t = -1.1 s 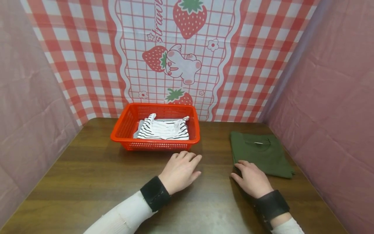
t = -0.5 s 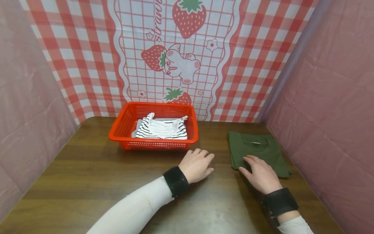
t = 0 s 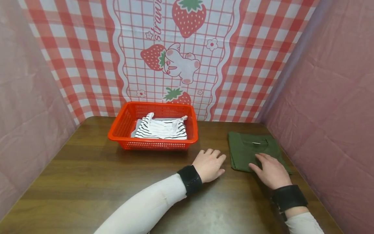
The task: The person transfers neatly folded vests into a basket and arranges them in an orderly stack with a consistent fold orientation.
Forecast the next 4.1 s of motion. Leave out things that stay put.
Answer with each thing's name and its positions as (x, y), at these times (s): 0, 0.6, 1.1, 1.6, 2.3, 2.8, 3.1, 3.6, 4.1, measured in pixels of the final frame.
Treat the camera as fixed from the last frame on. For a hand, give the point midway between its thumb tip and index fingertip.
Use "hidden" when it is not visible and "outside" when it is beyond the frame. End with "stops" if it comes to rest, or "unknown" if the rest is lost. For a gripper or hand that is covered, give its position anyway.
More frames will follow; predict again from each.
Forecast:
folded dark green vest: (257, 153) (257, 153) (257, 153) (256, 155) (251, 156) (246, 158) (243, 160) (236, 164) (232, 168)
left hand: (227, 163) (236, 161) (241, 169) (242, 169) (237, 170) (234, 172) (232, 173) (228, 177) (223, 181)
right hand: (255, 159) (264, 157) (266, 161) (266, 160) (261, 163) (256, 165) (253, 167) (247, 172) (243, 175)

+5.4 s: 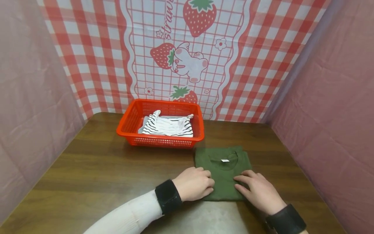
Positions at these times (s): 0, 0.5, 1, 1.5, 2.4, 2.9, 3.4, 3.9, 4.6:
folded dark green vest: (224, 173) (217, 176) (209, 178) (201, 177) (193, 177) stops
left hand: (214, 189) (207, 193) (198, 195) (190, 191) (182, 181) (177, 169) (168, 167) (166, 169) (168, 173)
right hand: (236, 182) (230, 185) (222, 187) (214, 186) (207, 183) (213, 166) (220, 163) (222, 166) (220, 172)

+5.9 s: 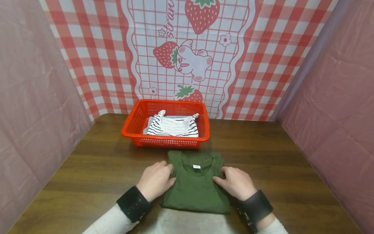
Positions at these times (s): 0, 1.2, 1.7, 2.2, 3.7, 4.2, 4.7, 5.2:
folded dark green vest: (196, 181) (195, 183) (195, 183) (195, 184) (196, 187) (195, 182) (194, 171) (190, 159)
left hand: (175, 177) (180, 172) (180, 173) (180, 174) (180, 175) (178, 170) (176, 160) (172, 149)
right hand: (221, 177) (219, 177) (221, 177) (222, 177) (226, 178) (226, 174) (226, 162) (223, 151)

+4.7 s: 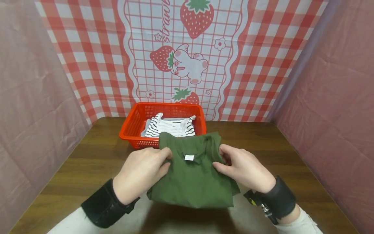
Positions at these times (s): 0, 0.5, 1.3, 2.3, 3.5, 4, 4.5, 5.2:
folded dark green vest: (191, 171) (187, 159) (182, 138) (177, 125) (171, 118) (171, 115) (169, 115) (169, 118)
left hand: (173, 161) (169, 150) (166, 129) (161, 116) (157, 109) (158, 106) (155, 106) (156, 110)
right hand: (222, 162) (219, 152) (211, 131) (206, 118) (198, 109) (197, 107) (193, 106) (190, 109)

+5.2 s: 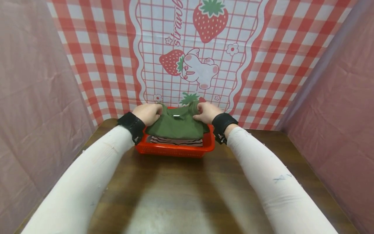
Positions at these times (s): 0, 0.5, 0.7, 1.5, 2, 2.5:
folded dark green vest: (177, 124) (176, 127) (175, 128) (176, 131) stops
left hand: (164, 115) (163, 118) (163, 119) (163, 124) stops
right hand: (199, 114) (196, 118) (195, 118) (196, 125) (198, 126) (199, 129)

